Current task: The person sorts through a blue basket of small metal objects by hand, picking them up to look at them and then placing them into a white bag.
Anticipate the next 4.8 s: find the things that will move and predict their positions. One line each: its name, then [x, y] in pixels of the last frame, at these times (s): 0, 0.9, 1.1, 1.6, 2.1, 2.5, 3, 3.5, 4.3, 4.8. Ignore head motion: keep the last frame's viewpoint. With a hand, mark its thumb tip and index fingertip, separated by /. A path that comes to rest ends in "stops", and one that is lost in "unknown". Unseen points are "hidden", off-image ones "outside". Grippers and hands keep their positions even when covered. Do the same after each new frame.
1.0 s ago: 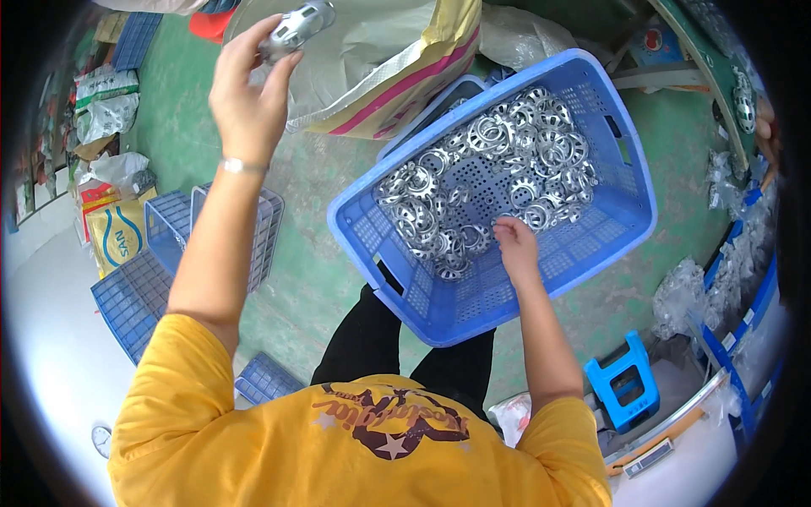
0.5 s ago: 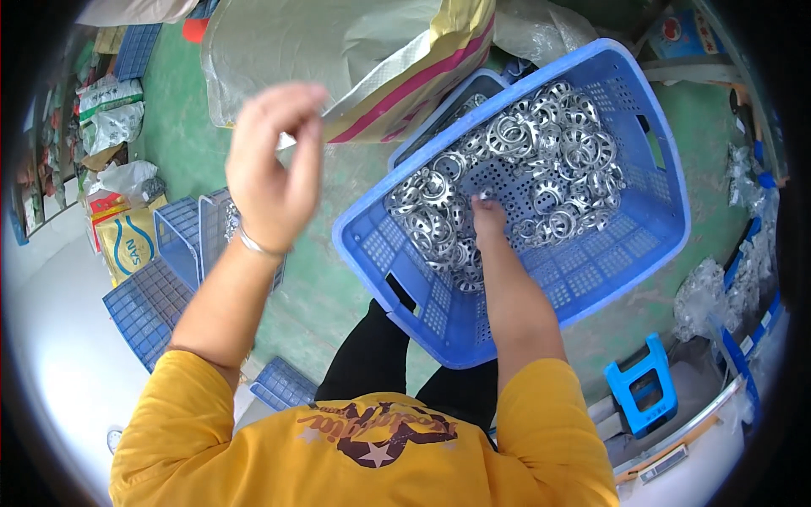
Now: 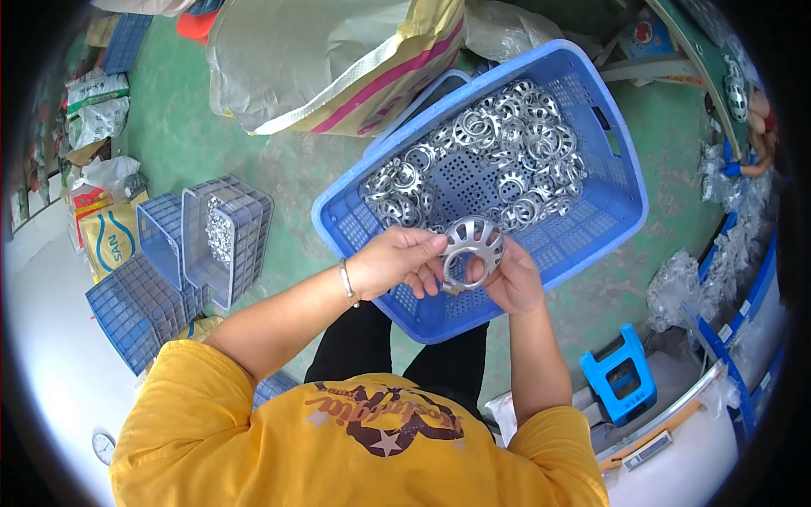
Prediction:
shiny slotted metal cage with ring: [470, 252] [466, 245] [458, 239] [491, 271] [590, 425] outside [671, 501] hidden [616, 385] [606, 443]
left hand: [439, 235]/[447, 259] [441, 249]/[454, 256] [433, 239]/[450, 250] [458, 263]/[474, 242] [545, 458]/[587, 406] outside outside/[566, 491] [317, 236]/[326, 240] [503, 345]/[506, 313] [618, 435]/[633, 411]
right hand: [511, 248]/[478, 232] [504, 240]/[492, 227] [485, 257]/[489, 233] [527, 258]/[510, 257] [649, 407]/[610, 395] [668, 499]/[639, 484] [678, 501]/[689, 481] unknown

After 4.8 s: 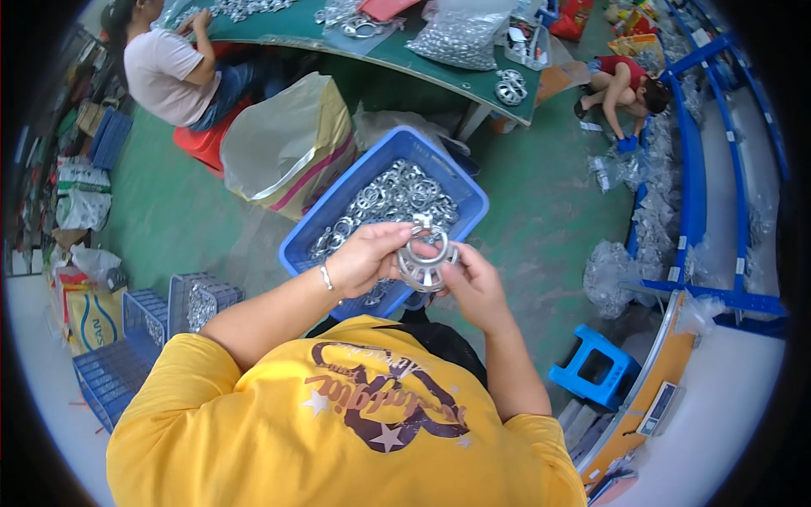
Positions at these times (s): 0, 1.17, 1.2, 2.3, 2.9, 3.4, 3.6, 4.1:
shiny slotted metal cage with ring: [426, 256] [461, 249] [463, 250] [461, 272] [499, 103] [535, 113] [612, 129] [604, 137]
shiny slotted metal cage with ring: [511, 91] [511, 91] [511, 91] [511, 91] [511, 91] [526, 92] [595, 113] [596, 135]
left hand: [409, 233]/[430, 236] [426, 237]/[452, 244] [428, 241]/[454, 245] [410, 281]/[424, 280] [425, 262]/[427, 260] [439, 266]/[440, 264] [423, 278]/[425, 277] [412, 313]/[415, 317]
right hand: [446, 265]/[441, 247] [476, 266]/[482, 248] [480, 264]/[484, 248] [483, 266]/[478, 251] [505, 102]/[501, 101] [534, 105]/[531, 92] [611, 125]/[596, 114] [602, 141]/[600, 137]

